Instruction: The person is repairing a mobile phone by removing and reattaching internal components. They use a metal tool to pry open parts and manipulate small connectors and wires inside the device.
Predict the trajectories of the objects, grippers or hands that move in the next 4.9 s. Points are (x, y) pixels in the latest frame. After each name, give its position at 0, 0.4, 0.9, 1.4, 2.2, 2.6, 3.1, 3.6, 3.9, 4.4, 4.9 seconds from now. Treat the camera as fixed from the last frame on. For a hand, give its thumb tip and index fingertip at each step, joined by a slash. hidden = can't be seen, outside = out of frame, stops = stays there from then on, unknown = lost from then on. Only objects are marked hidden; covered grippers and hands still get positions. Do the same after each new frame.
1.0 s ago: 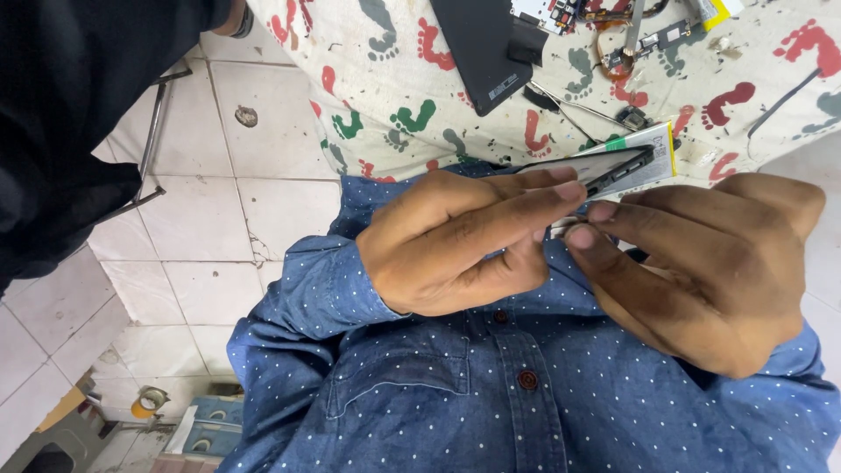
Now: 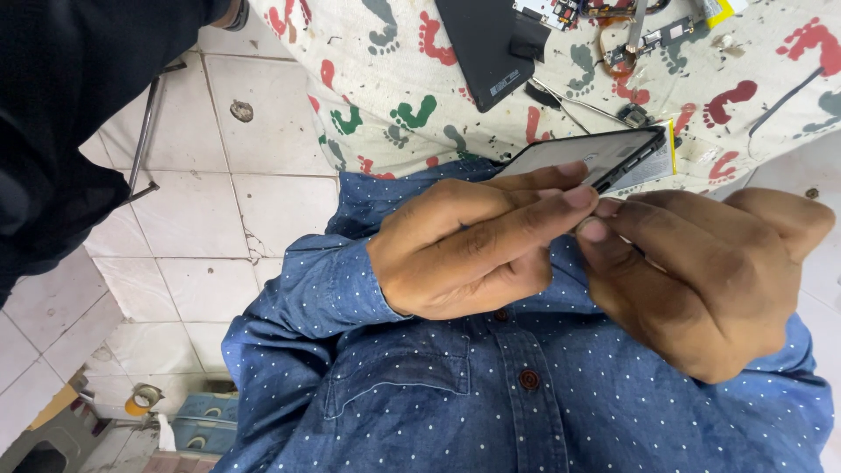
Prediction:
black phone frame with silver inner plate: (591, 160) (574, 147) (552, 122) (565, 144) (527, 191) (519, 176) (537, 182) (562, 146) (577, 124) (553, 162) (517, 210)
flat metal pry tool: (586, 221) (583, 249) (580, 281) (588, 201) (569, 125) (586, 127) (594, 153) (588, 153) (584, 153) (579, 153) (558, 199)
left hand: (552, 207)/(570, 198) (546, 211)/(568, 192) (557, 247)/(571, 201) (516, 159)/(529, 127) (539, 138)/(550, 78) (552, 152)/(567, 95) (560, 175)/(577, 105) (547, 180)/(568, 123) (544, 186)/(571, 134) (555, 184)/(563, 108) (531, 113)/(574, 128)
right hand: (584, 232)/(599, 233) (559, 213)/(601, 215) (577, 209)/(582, 204) (591, 206)/(617, 191) (608, 122)/(598, 123) (615, 129)/(611, 129) (616, 151)/(607, 151) (603, 146)/(603, 141) (601, 179)/(621, 168) (590, 170)/(610, 162) (576, 203)/(568, 179)

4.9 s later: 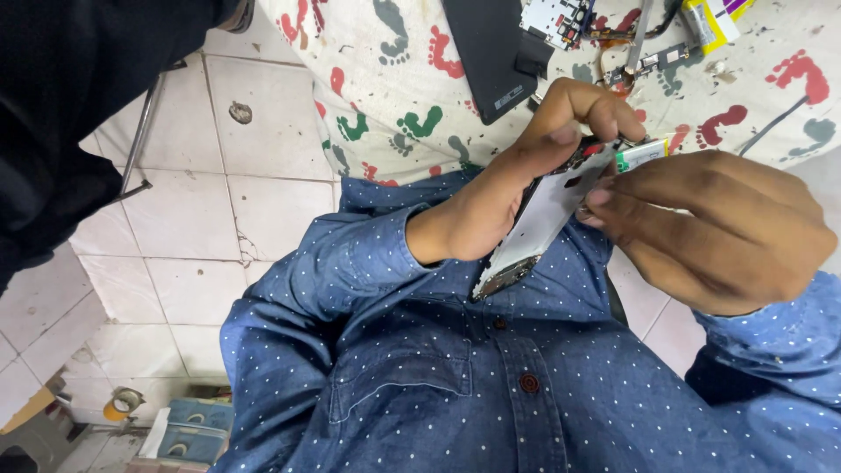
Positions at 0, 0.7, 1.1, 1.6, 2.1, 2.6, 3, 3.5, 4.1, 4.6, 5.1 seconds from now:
black phone frame with silver inner plate: (545, 217) (530, 257) (523, 264) (509, 274) (527, 257) (549, 236) (535, 265) (515, 265) (502, 274) (463, 330) (541, 251)
flat metal pry tool: (586, 208) (584, 212) (590, 221) (574, 217) (584, 242) (594, 266) (607, 299) (563, 227) hidden hidden (575, 237)
left hand: (567, 127)/(602, 143) (560, 133)/(610, 200) (563, 154)/(613, 203) (557, 156)/(619, 175) (548, 209)/(593, 115) (503, 271)/(607, 105) (554, 318)/(668, 149) (490, 192)/(648, 151) (535, 173)/(646, 144) (544, 223)/(601, 95) (520, 380)/(576, 86)
right hand: (602, 212)/(598, 188) (624, 216)/(616, 198) (619, 219)/(627, 213) (599, 199)/(597, 195) (576, 223)/(590, 215) (587, 249)/(589, 230) (575, 259)/(567, 251) (608, 259)/(589, 221) (605, 215)/(590, 205) (604, 207)/(593, 198) (594, 221)/(598, 205)

